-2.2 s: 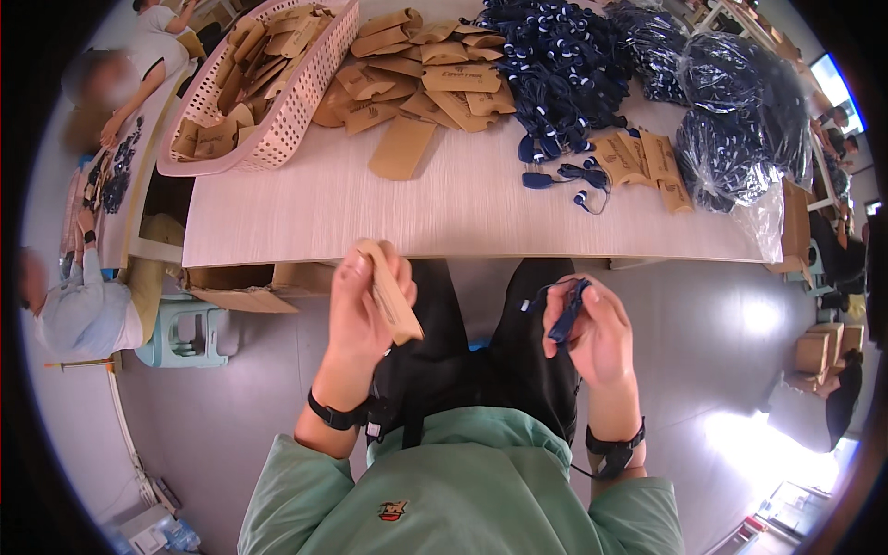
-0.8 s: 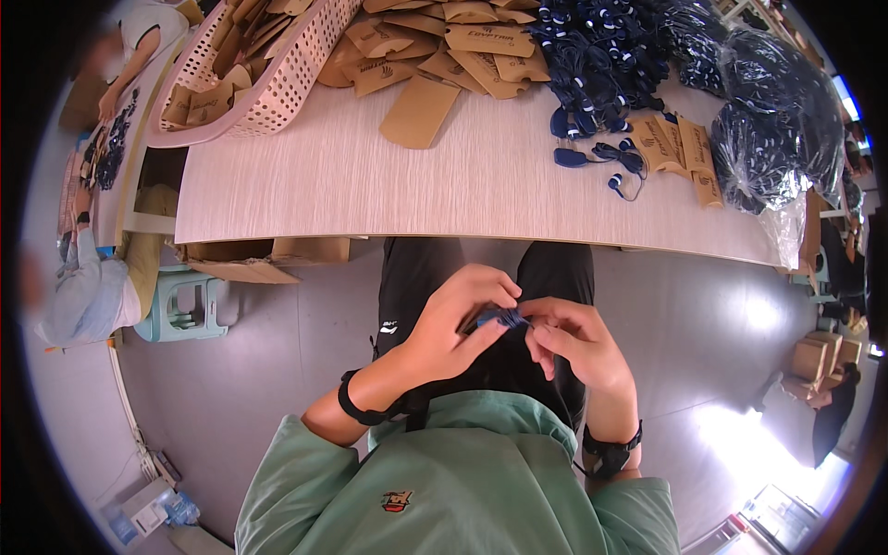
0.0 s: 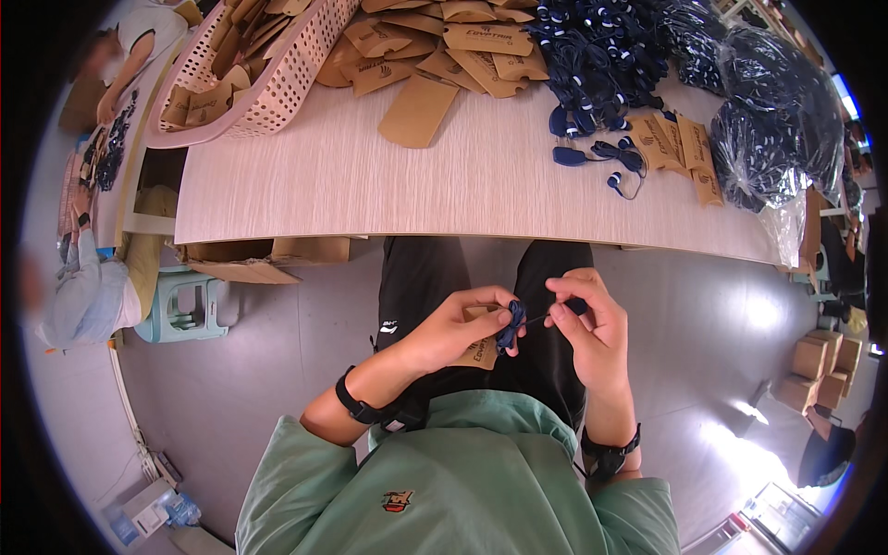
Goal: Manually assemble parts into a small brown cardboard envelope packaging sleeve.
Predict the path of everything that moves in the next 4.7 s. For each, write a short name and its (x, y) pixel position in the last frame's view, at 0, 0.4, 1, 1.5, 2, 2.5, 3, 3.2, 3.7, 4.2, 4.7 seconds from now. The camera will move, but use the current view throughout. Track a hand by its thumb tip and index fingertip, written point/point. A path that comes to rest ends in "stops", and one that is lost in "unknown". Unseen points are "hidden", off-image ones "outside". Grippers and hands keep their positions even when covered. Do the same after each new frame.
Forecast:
brown cardboard sleeve: (476, 347) (482, 353) (494, 321) (505, 331) (492, 327) (517, 358) (516, 350) (518, 353) (512, 348) (507, 359) (507, 363)
navy blue wired earphones: (515, 323) (522, 329) (531, 304) (545, 312) (582, 335) (583, 339) (590, 339) stops
left hand: (511, 316)/(525, 320) (518, 333)/(530, 332) (519, 320)/(523, 303) (524, 327)/(527, 308) (515, 324)/(532, 303) (543, 375)/(563, 355) (537, 357)/(561, 347) (545, 364)/(562, 344) (531, 356)/(553, 340) (525, 344)/(538, 329) (528, 354)/(545, 351)
right hand: (551, 313)/(544, 290) (559, 311)/(589, 250) (535, 315)/(544, 298) (531, 309)/(528, 293) (630, 317)/(588, 325) (641, 315)/(592, 328) (651, 315)/(602, 327) (649, 320)/(595, 332) (640, 322)/(588, 328) (636, 324)/(584, 330) (632, 330)/(583, 333)

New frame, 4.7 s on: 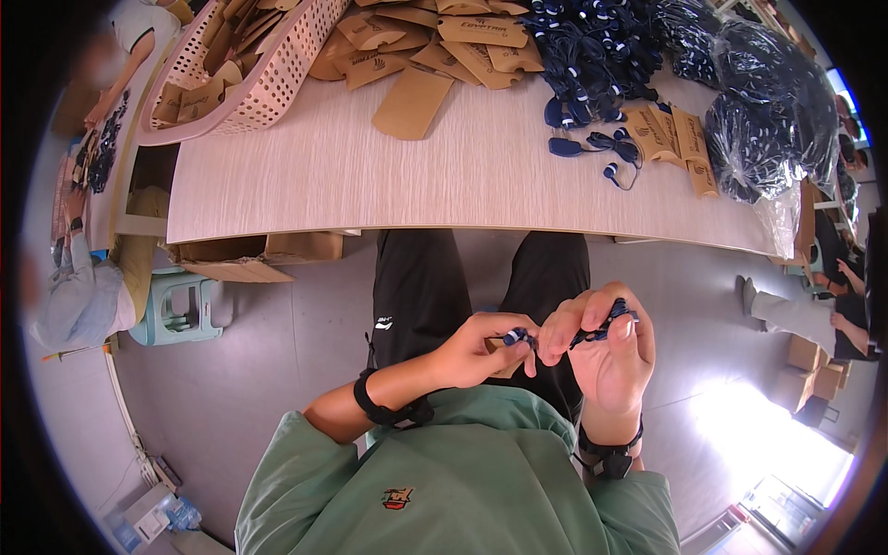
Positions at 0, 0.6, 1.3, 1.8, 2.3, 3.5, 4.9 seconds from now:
brown cardboard sleeve: (505, 357) (501, 361) (500, 349) (497, 353) (490, 350) (500, 341) (508, 327)
navy blue wired earphones: (590, 332) (584, 329) (582, 321) (575, 314) (565, 319) (541, 321) (518, 318)
left hand: (526, 347)/(544, 343) (512, 346)/(529, 347) (509, 346)/(544, 345) (496, 344)/(528, 348) (507, 354)/(531, 349) (529, 357)/(540, 334) (534, 340)/(549, 327)
right hand: (633, 319)/(583, 324) (618, 316)/(573, 322) (612, 311)/(568, 308) (602, 309)/(559, 306) (575, 318)/(542, 311) (554, 314)/(521, 317) (525, 309)/(510, 288)

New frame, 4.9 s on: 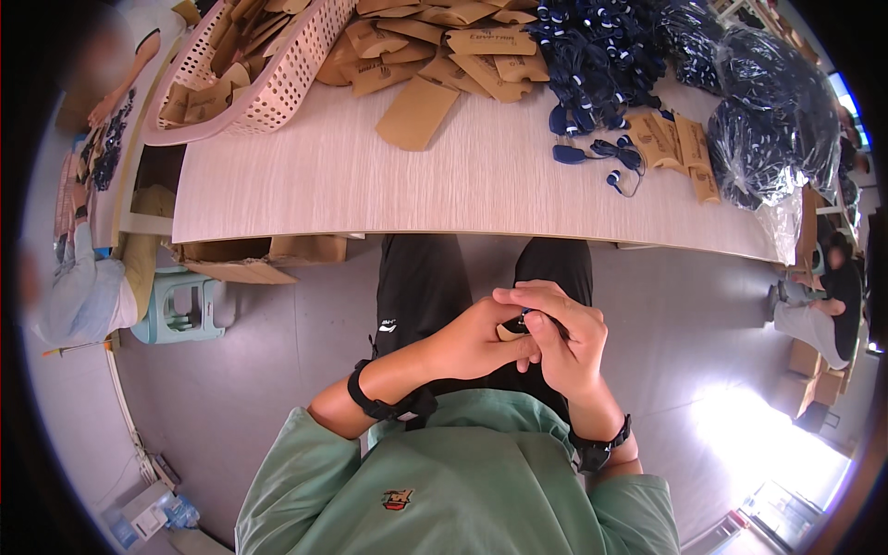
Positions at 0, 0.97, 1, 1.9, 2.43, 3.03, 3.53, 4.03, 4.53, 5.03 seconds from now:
brown cardboard sleeve: (511, 330) (486, 193) (487, 194) (490, 185) (489, 185) (509, 145) (498, 145) (501, 157) (497, 168) (506, 207)
navy blue wired earphones: (520, 322) (489, 187) (489, 188) (489, 182) hidden hidden hidden hidden hidden hidden
left hand: (536, 344)/(551, 331) (528, 216)/(539, 191) (530, 216)/(542, 192) (525, 206)/(538, 190) (523, 209)/(543, 187) (513, 163)/(508, 130) (498, 146)/(493, 118) (486, 152)/(507, 125) (495, 158)/(503, 130) (507, 219)/(482, 158)
right hand: (527, 313)/(513, 292) (519, 201)/(510, 176) (520, 199)/(511, 176) (529, 188)/(536, 177) (506, 196)/(513, 180) (518, 159)/(523, 122) (519, 138)/(501, 134) (519, 147)/(494, 142) (514, 155)/(491, 153) (517, 260)/(540, 162)

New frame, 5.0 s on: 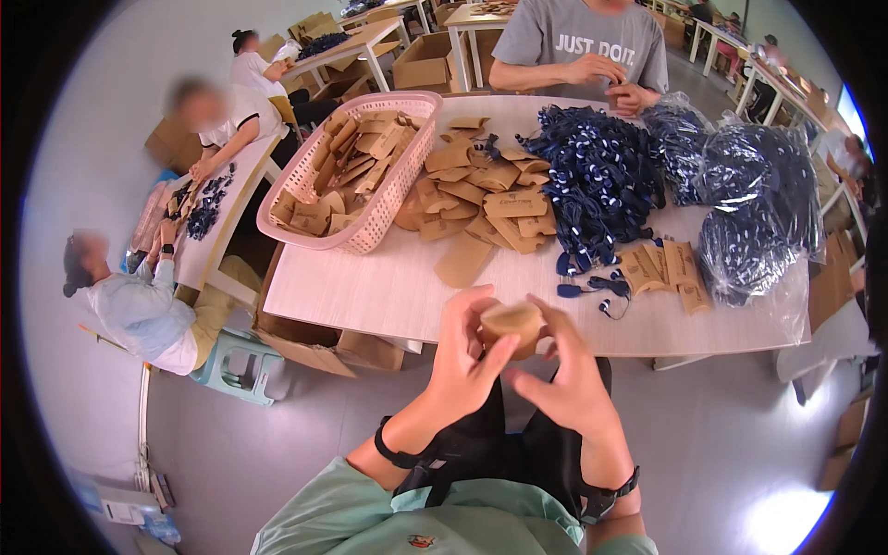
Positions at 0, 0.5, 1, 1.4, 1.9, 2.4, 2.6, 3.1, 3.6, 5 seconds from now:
brown cardboard sleeve: (512, 329) (529, 390) (525, 411) (525, 449) (509, 483) (524, 465) (526, 449) (529, 426) (526, 416) (532, 426)
left hand: (512, 337)/(496, 295) (523, 394)/(531, 388) (529, 413)/(530, 411) (505, 449)/(501, 450) (481, 478)/(480, 480) (527, 479)/(554, 432) (528, 471)/(554, 422) (510, 416)/(550, 393) (513, 388)/(552, 398) (540, 422)/(555, 402)
right hand: (519, 366)/(539, 298) (517, 404)/(511, 346) (514, 413)/(509, 376) (516, 466)/(498, 443) (507, 504)/(490, 489) (518, 448)/(518, 405) (535, 436)/(529, 404) (562, 418)/(561, 422) (552, 408)/(558, 391) (556, 413)/(563, 413)

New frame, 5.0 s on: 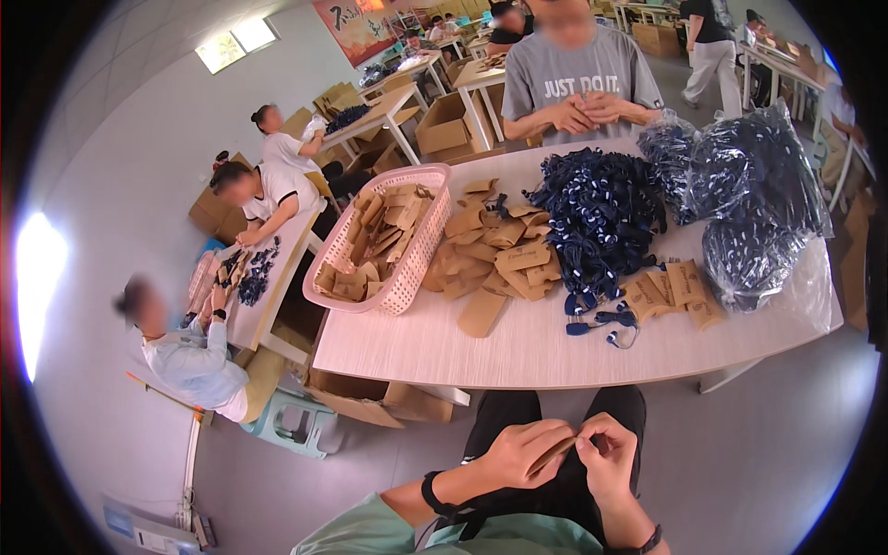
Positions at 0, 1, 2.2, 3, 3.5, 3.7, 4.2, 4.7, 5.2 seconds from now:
brown cardboard sleeve: (551, 455) (515, 437) (542, 458) (547, 479) (540, 467) (527, 447) (643, 343) (671, 292) (659, 304)
left hand: (559, 452)/(571, 432) (513, 420)/(544, 407) (558, 452)/(571, 425) (547, 463)/(566, 454) (551, 462)/(562, 439) (538, 444)/(556, 437) (648, 359)/(649, 316) (665, 303)/(669, 269) (650, 311)/(664, 273)
right hand: (575, 442)/(580, 442) (563, 461)/(573, 448) (568, 450)/(575, 444) (574, 465)/(583, 458) (567, 456)/(575, 451) (569, 453)/(570, 449) (691, 309)/(704, 283) (685, 297)/(692, 271) (683, 319)/(692, 284)

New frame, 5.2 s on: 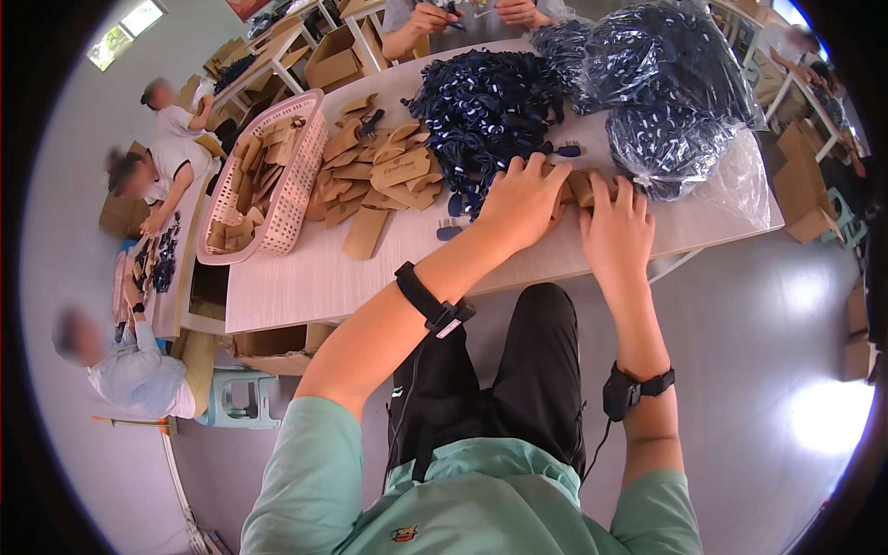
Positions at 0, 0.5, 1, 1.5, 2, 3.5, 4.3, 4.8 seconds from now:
brown cardboard sleeve: (562, 197) (520, 166) hidden hidden hidden hidden hidden hidden
bunch of packed brown cardboard sleeves: (580, 189) (553, 167) (537, 161) (514, 177) (469, 179) (423, 275) (233, 187) (356, 82)
left hand: (553, 205)/(563, 163) (545, 167)/(526, 125) (527, 136)/(524, 120) (487, 146)/(532, 142) (459, 170)/(489, 152) (429, 264)/(468, 248) (237, 183)/(270, 184) (189, 217)/(210, 221)
right hand: (592, 210)/(599, 173) (575, 198)/(578, 164) (558, 156)/(557, 142) (516, 163)/(522, 137) (463, 179)/(466, 147) (431, 309)/(417, 220) (225, 167)/(235, 147) (353, 74)/(360, 82)

